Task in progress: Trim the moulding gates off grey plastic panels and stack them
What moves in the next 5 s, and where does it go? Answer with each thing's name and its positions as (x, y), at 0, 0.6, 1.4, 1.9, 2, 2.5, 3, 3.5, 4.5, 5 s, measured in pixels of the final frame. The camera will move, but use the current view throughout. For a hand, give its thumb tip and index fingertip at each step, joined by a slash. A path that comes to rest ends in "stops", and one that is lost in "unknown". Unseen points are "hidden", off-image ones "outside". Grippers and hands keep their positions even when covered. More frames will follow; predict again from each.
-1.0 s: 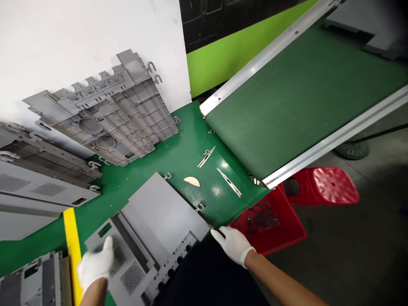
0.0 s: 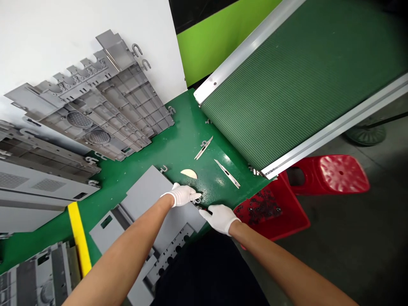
grey plastic panel: (148, 234) (148, 235) (145, 236) (154, 228) (153, 230) (151, 242) (151, 243) (151, 243) (146, 229) (155, 230)
side cutters with dark handles: (205, 210) (202, 206) (205, 202) (210, 213) (212, 215) (179, 192) (179, 191) (178, 190) (197, 199) (201, 203)
left hand: (201, 194)/(190, 202) (200, 194)/(193, 201) (201, 188)/(195, 195) (173, 161)/(167, 165) (172, 167)/(166, 175) (181, 179)/(173, 184) (181, 179)/(177, 184) (180, 177)/(177, 183) (214, 169)/(212, 176) (171, 175)/(165, 179)

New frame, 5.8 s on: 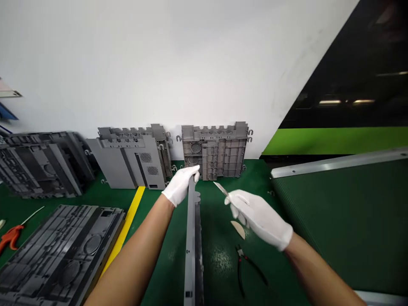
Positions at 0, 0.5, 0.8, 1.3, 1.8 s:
grey plastic panel: (193, 242) (160, 250) (165, 248) (169, 247) (172, 250)
slim metal trimming knife: (226, 193) (191, 188) stops
left hand: (200, 166)/(197, 182) (188, 166)/(187, 184) (190, 167)/(187, 184) stops
right hand: (233, 195)/(230, 207) (187, 186)/(206, 195) (188, 189)/(210, 195) stops

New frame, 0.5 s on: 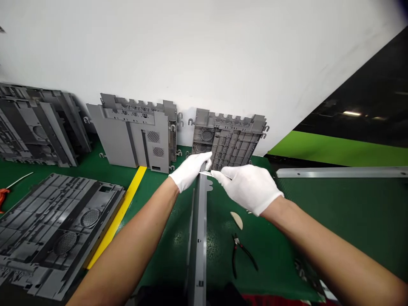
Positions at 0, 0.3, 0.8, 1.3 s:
grey plastic panel: (200, 238) (204, 237) (207, 236) (210, 239)

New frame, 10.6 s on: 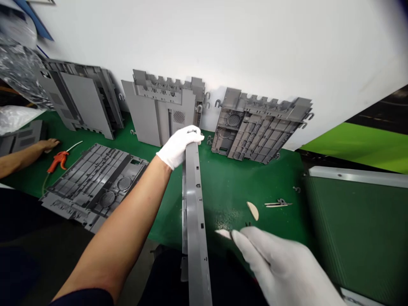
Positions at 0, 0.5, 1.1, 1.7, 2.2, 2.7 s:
grey plastic panel: (194, 217) (184, 204) (186, 203) stops
slim metal trimming knife: (231, 236) (196, 142) (199, 143) (200, 143) stops
left hand: (204, 138)/(200, 140) (187, 123)/(190, 137) (192, 124)/(191, 138) stops
right hand: (237, 232)/(254, 254) (196, 138)/(211, 152) (197, 141)/(214, 151) (197, 143)/(215, 151) stops

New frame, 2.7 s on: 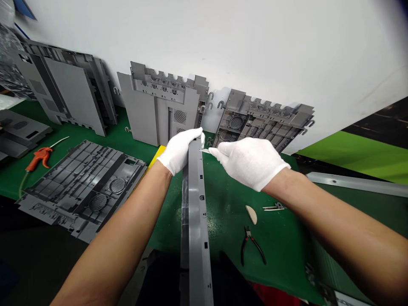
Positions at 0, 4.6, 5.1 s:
grey plastic panel: hidden (243, 171) (231, 192)
slim metal trimming knife: (210, 151) (277, 230) (277, 230)
left hand: (204, 129)/(201, 143) (236, 186)/(237, 177) unknown

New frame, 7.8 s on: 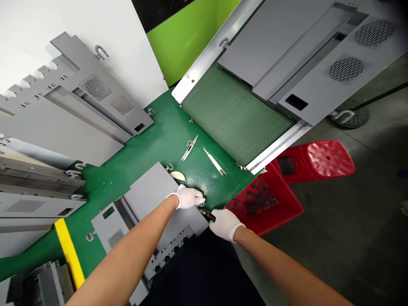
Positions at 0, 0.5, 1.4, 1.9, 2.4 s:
side cutters with dark handles: (208, 215) (208, 215) (204, 210) stops
right hand: (210, 220)/(213, 221) (203, 213)/(208, 218) (203, 211)/(211, 216) (202, 212)/(209, 218) (203, 214)/(206, 214)

